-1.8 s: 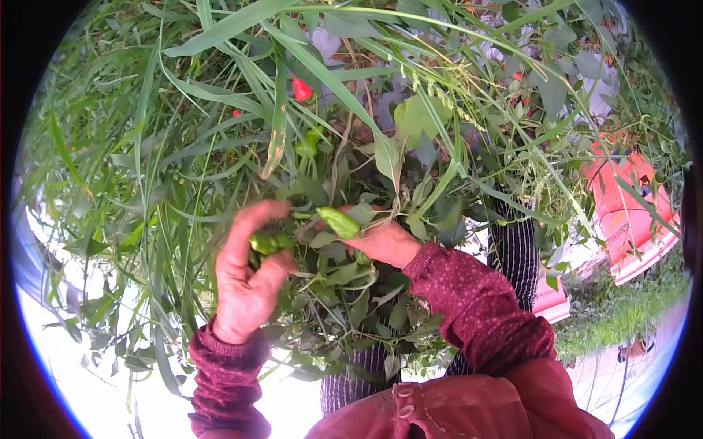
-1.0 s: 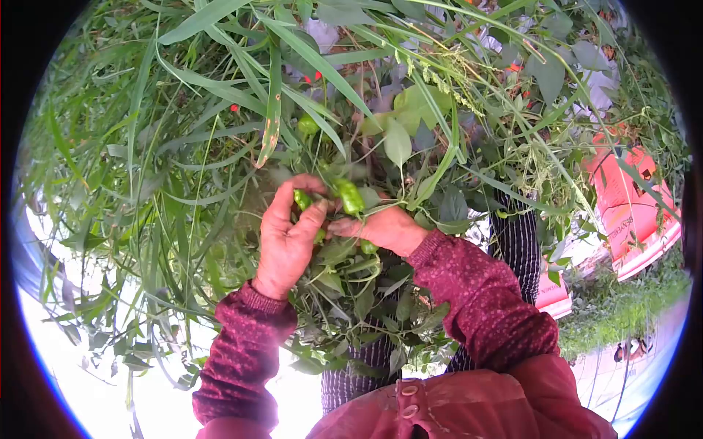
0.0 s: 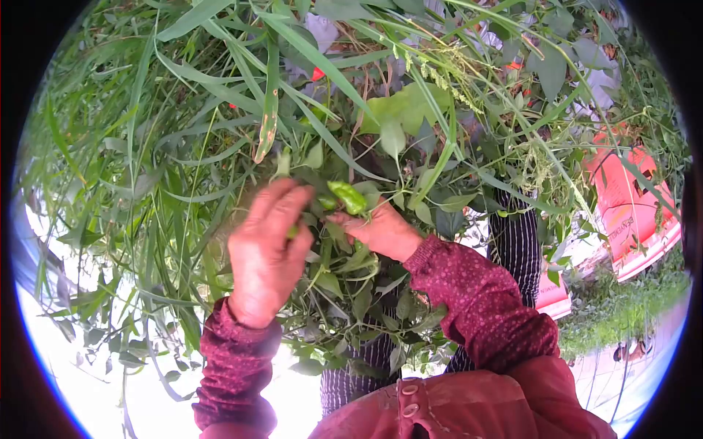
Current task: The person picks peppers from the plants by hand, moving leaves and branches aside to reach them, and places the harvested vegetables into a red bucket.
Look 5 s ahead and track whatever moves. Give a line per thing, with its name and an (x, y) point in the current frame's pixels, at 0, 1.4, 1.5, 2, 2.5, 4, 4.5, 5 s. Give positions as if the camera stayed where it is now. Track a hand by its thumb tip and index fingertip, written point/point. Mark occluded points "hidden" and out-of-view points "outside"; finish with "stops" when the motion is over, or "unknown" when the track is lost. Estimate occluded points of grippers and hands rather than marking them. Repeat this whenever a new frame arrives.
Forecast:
handful of green peppers: (292, 232) (318, 279) (305, 277) (313, 246) (319, 220) (334, 219) (290, 199) (338, 189)
leafy pepper plant: (349, 269) (348, 253) (347, 255) (336, 255) (347, 263) (352, 266) stops
left hand: (301, 223)/(307, 193) (337, 307)/(332, 294) (335, 299)/(337, 285) (309, 142)/(285, 122) (334, 235)/(336, 199) (335, 234)/(329, 204) (320, 217)/(318, 195) (354, 210)/(352, 192)
right hand: (328, 221)/(328, 207) (325, 223)/(312, 205) (332, 231)/(336, 219) (327, 228)/(330, 218) (335, 230)/(322, 197) (349, 228)/(345, 215) (351, 224)/(352, 210) (383, 244)/(385, 211)

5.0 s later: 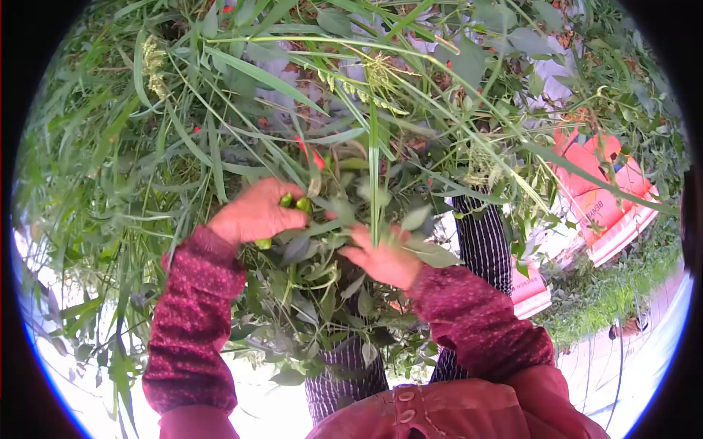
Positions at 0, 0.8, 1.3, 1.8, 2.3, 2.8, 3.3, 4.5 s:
handful of green peppers: (292, 203) (312, 241) (320, 243) (444, 241) (656, 301) hidden hidden hidden
large red pepper: (313, 155) (357, 209) (450, 243) (558, 285) (656, 288) hidden hidden hidden
leafy pepper plant: (316, 274) (343, 287) (343, 287) hidden hidden hidden hidden hidden
left hand: (307, 222)/(306, 206) (316, 258)/(322, 230) (321, 256)/(327, 232) (439, 259)/(469, 220) (665, 304)/(660, 286) (639, 273)/(637, 268) (292, 195)/(287, 171) (350, 269)/(323, 235)
right hand: (342, 253)/(342, 222) (364, 220)/(371, 210) (402, 290)/(402, 272) (576, 267)/(547, 263) (652, 293)/(646, 272) (640, 264)/(634, 246) (559, 265)/(547, 246) (320, 254)/(305, 242)

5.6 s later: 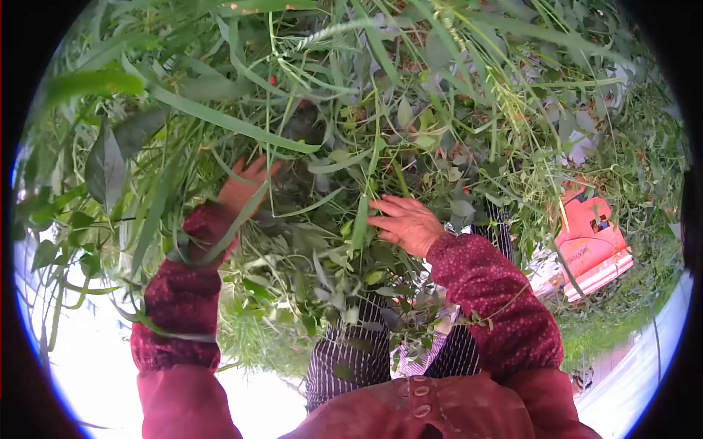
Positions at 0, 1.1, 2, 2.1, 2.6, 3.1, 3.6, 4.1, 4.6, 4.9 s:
leafy pepper plant: (335, 247) (334, 236) (326, 236) (329, 233) (349, 230) (345, 220) (342, 224) (334, 228) (319, 232) (320, 232)
left hand: (243, 163)/(266, 157) (220, 61)/(218, 44) (190, 175)/(185, 155) (194, 175)/(189, 155) (323, 154)/(325, 146) (270, 86)/(264, 83) (275, 88)/(280, 85) (307, 191)/(312, 178) (305, 243)/(301, 219) (312, 234)/(313, 208)
right hand: (386, 237)/(370, 219) (371, 240)/(361, 221) (368, 237)/(358, 218) (366, 235)/(357, 214) (367, 227)/(355, 206) (368, 223)/(360, 203) (362, 212)/(360, 197) (374, 207)/(374, 192) (377, 169)/(354, 161) (377, 209)/(356, 195)

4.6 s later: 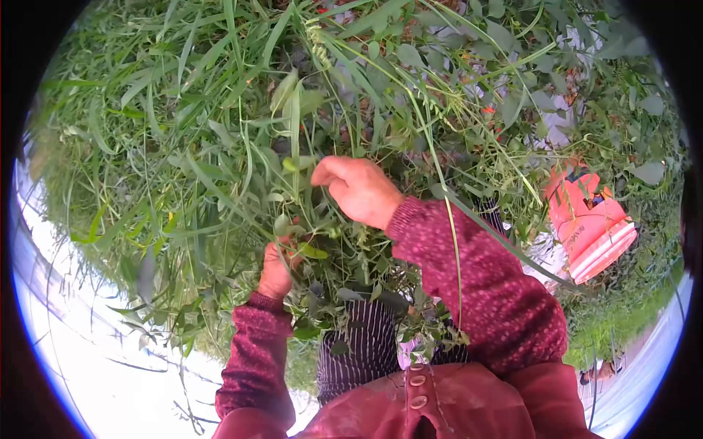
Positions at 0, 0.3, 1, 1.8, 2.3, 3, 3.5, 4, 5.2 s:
leafy pepper plant: (313, 236) (314, 235) (356, 239) (396, 253) (403, 254) (406, 256) (361, 232) (348, 255) (357, 254)
left hand: (303, 245)/(298, 227) (306, 237)/(306, 218) (331, 247)/(341, 227) (362, 256)/(378, 218) (394, 250)/(408, 227) (387, 259)/(399, 245) (375, 269)/(383, 259) (301, 146)/(302, 139) (240, 127)/(235, 123)
right hand: (339, 179)/(323, 176) (350, 211)/(332, 202) (354, 276)/(359, 261) (437, 239)/(420, 239) (426, 236)/(419, 237) (424, 257)/(413, 247) (340, 221)/(327, 207) (342, 235)/(332, 215) (349, 234)/(342, 219)

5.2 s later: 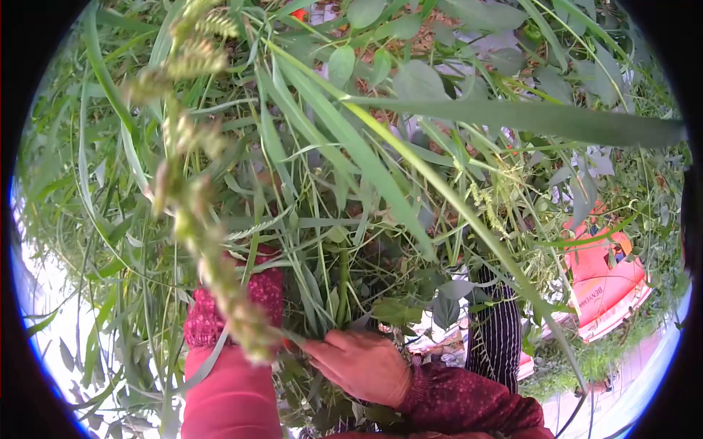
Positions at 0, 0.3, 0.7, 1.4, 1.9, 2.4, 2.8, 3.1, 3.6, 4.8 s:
leafy pepper plant: (335, 368) (328, 372) (307, 371) (315, 395) (345, 393) (345, 393) hidden hidden hidden hidden
red pepper: hidden hidden (233, 194) (238, 294) (298, 343) (327, 365) (376, 385) (421, 399) hidden (492, 344)
left hand: (194, 170)/(190, 164) (220, 176)/(218, 166) (196, 223)/(214, 200) (260, 313)/(238, 276) (304, 348)/(289, 304) (304, 339)/(303, 293) (277, 310)/(272, 282) (451, 238)/(452, 227) (437, 155)/(434, 152) (466, 300)/(498, 242)
right hand: (322, 363)/(311, 345) (319, 365)/(308, 347) (321, 380)/(311, 357) (334, 396)/(330, 381) (333, 377)/(331, 339) (325, 369)/(322, 349) (356, 404)/(355, 394) (420, 396)/(400, 396) (424, 381)/(419, 368) (496, 300)/(484, 284)

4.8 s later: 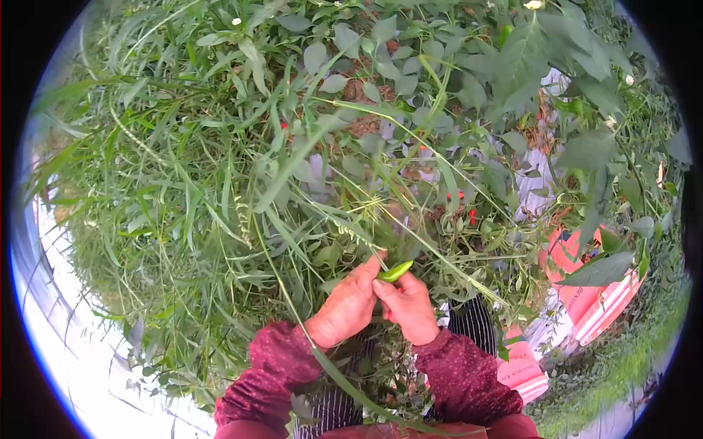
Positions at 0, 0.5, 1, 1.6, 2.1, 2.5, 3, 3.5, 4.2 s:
red pepper: (387, 313) (400, 308) (416, 303) (409, 305) (416, 296) (422, 289) (418, 292) (414, 295) hidden
slender green pepper: (395, 271) (411, 276) (440, 262) (423, 266) (435, 265) (431, 268) (426, 272) (421, 275) (407, 269)
pepper branch with broad leaves: hidden hidden hidden (355, 154) (347, 173) (436, 234) (417, 253) (413, 260) (410, 284)
bright green pepper: hidden hidden hidden hidden hidden (441, 155) (441, 155) (441, 155) (423, 206)
left hand: (375, 289)/(380, 252) (378, 276)/(396, 244) (376, 274)/(387, 252) (357, 136)/(346, 135) (323, 171)/(338, 159) (412, 245)/(430, 214) (385, 269)/(411, 225) (390, 284)/(401, 265) (400, 242)/(424, 221)
right hand: (377, 282)/(376, 276) (388, 278)/(392, 272) (423, 263)/(414, 261) (413, 266)/(404, 264) (428, 253)/(415, 259) (422, 263)/(415, 255) (406, 274)/(402, 260) (415, 249)/(401, 248) (391, 268)/(398, 277)

